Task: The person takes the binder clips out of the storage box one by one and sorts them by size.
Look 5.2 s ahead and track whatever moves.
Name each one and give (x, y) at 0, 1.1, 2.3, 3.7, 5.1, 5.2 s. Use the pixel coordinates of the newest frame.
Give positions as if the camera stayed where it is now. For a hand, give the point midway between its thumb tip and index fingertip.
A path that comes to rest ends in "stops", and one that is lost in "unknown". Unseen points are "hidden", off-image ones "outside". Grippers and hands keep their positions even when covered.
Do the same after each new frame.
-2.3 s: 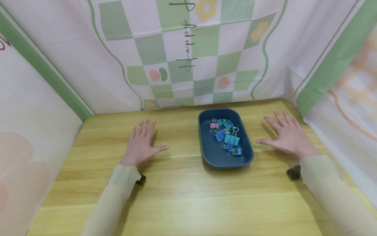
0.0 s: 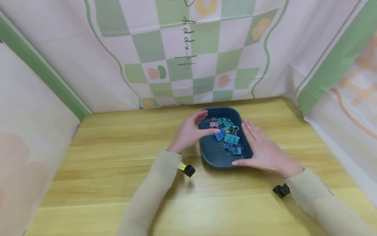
large blue binder clip: (220, 135) (220, 135) (189, 120) (177, 129) stops
left hand: (221, 120) (228, 127) (197, 109) (184, 117) (228, 126) (231, 127)

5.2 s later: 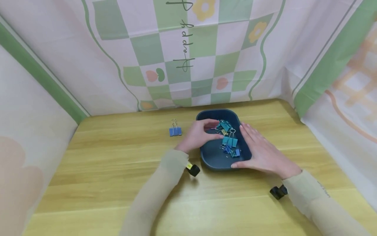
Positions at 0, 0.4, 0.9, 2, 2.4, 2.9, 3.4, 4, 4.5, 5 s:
large teal binder clip: (230, 142) (230, 142) (231, 142) (232, 145) (234, 144) (236, 145) (234, 145) (199, 123) (161, 127) (155, 134)
left hand: (230, 129) (238, 132) (236, 139) (237, 146) (239, 144) (243, 144) (241, 141) (205, 121) (168, 124) (162, 131)

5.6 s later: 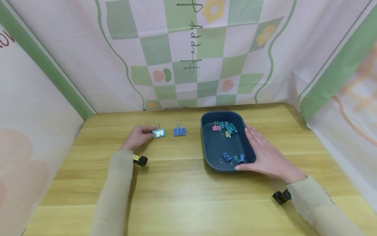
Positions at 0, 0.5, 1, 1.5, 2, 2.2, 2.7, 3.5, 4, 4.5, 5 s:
large teal binder clip: (231, 128) (231, 128) (231, 128) (231, 128) (231, 128) (231, 128) (231, 128) (232, 130) (233, 130) (230, 144) (231, 144)
left hand: (163, 133) (161, 129) (170, 115) (196, 123) (216, 129) (223, 126) (232, 118) (236, 122) (237, 123) (239, 131) (237, 144)

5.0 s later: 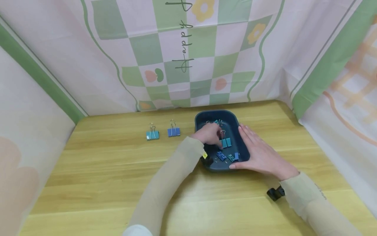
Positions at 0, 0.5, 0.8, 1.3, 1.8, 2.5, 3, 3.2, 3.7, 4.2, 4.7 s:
large teal binder clip: (225, 143) (227, 145) (228, 147) (233, 150) (232, 148) (214, 124) (180, 123) (167, 122) (144, 124) (135, 133) (134, 137)
left hand: (231, 143) (233, 144) (233, 146) (236, 146) (238, 143) (218, 121) (184, 121) (172, 120) (148, 123) (140, 131) (138, 136)

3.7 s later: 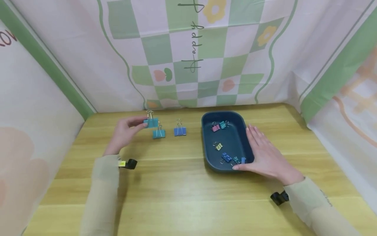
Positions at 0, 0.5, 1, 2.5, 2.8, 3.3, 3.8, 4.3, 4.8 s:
large teal binder clip: (151, 123) (142, 131) (141, 135) stops
left hand: (155, 121) (147, 129) (145, 134) (157, 117) (171, 119) (188, 122) (205, 127) (220, 132) (230, 134)

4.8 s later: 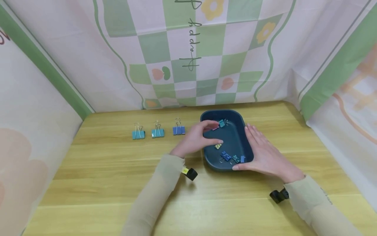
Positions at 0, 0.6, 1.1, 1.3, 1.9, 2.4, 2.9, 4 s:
small teal binder clip: (221, 123) (221, 123) (221, 123) (221, 123) (221, 123) (226, 123) (232, 138) (234, 130)
left hand: (229, 133) (232, 128) (233, 122) (234, 119) (236, 118) (235, 121) (239, 137) (241, 129)

